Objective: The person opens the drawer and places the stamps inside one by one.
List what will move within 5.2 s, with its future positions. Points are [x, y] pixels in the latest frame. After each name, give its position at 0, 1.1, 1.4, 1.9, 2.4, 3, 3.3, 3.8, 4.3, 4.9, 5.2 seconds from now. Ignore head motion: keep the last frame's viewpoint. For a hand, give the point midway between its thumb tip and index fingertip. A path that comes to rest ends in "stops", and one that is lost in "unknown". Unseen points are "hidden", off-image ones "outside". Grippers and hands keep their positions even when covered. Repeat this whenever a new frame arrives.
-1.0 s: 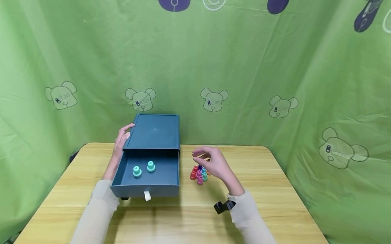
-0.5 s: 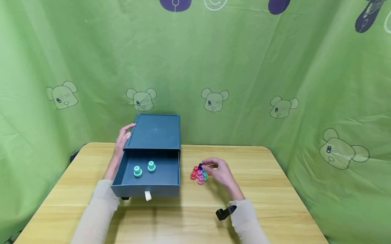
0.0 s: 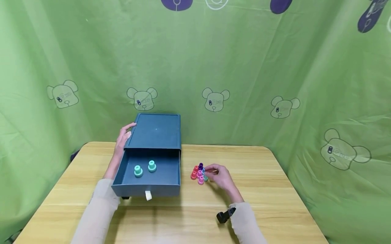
mint green stamp: [206, 177] [205, 176] [206, 174] [205, 168] [200, 162] [193, 158] [183, 160] [164, 163] [150, 166] [148, 173] [149, 174]
right hand: [214, 171] [215, 173] [216, 171] [215, 165] [210, 159] [204, 155] [196, 156] [177, 160] [162, 163] [159, 168] [158, 169]

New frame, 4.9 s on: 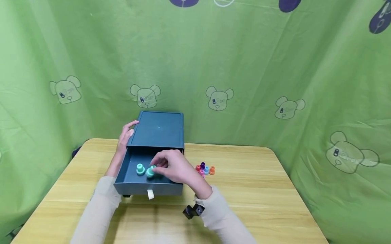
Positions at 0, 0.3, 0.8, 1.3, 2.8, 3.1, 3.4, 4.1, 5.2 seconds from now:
right hand: [162, 168] [161, 169] [161, 170] [161, 169] [221, 156] [223, 161] [222, 165] [221, 168] [224, 164]

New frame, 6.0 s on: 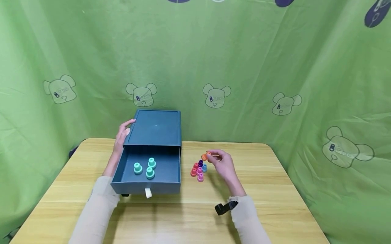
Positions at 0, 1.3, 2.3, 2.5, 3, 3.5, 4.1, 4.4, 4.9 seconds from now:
orange stamp: [206, 156] [182, 151] [144, 173] [142, 176] [143, 178] stops
right hand: [216, 153] [194, 149] [155, 171] [152, 175] [154, 177] [154, 179] [154, 174] [160, 166] [196, 144]

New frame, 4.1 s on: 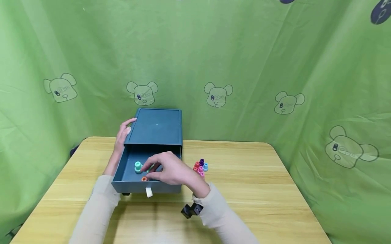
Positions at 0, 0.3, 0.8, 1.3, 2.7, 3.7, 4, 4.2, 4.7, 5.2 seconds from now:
light blue stamp: [206, 167] [206, 167] [206, 167] [206, 167] [206, 156] [171, 156] [157, 166] [152, 173] stops
right hand: [155, 174] [161, 165] [197, 144] [213, 152] [218, 151] [184, 153] [169, 163] [164, 169] stops

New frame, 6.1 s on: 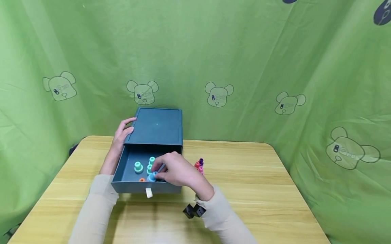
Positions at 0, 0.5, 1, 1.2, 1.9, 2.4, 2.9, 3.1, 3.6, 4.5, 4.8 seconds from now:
right hand: [164, 174] [163, 174] [163, 172] [168, 167] [207, 144] [214, 152] [211, 158] [211, 159] [211, 161] [216, 159] [217, 157]

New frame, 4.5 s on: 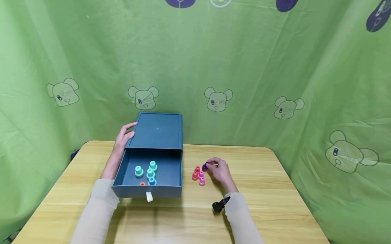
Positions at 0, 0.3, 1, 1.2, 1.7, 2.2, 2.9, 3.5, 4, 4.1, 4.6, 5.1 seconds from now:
dark purple stamp: [205, 167] [205, 164] [205, 159] [205, 157] [204, 154] [201, 151] [190, 151] [178, 153] [174, 155] [173, 155] [166, 159] [162, 165]
right hand: [216, 163] [217, 161] [216, 156] [216, 154] [216, 151] [214, 149] [204, 148] [192, 150] [188, 153] [187, 154] [179, 158] [175, 164]

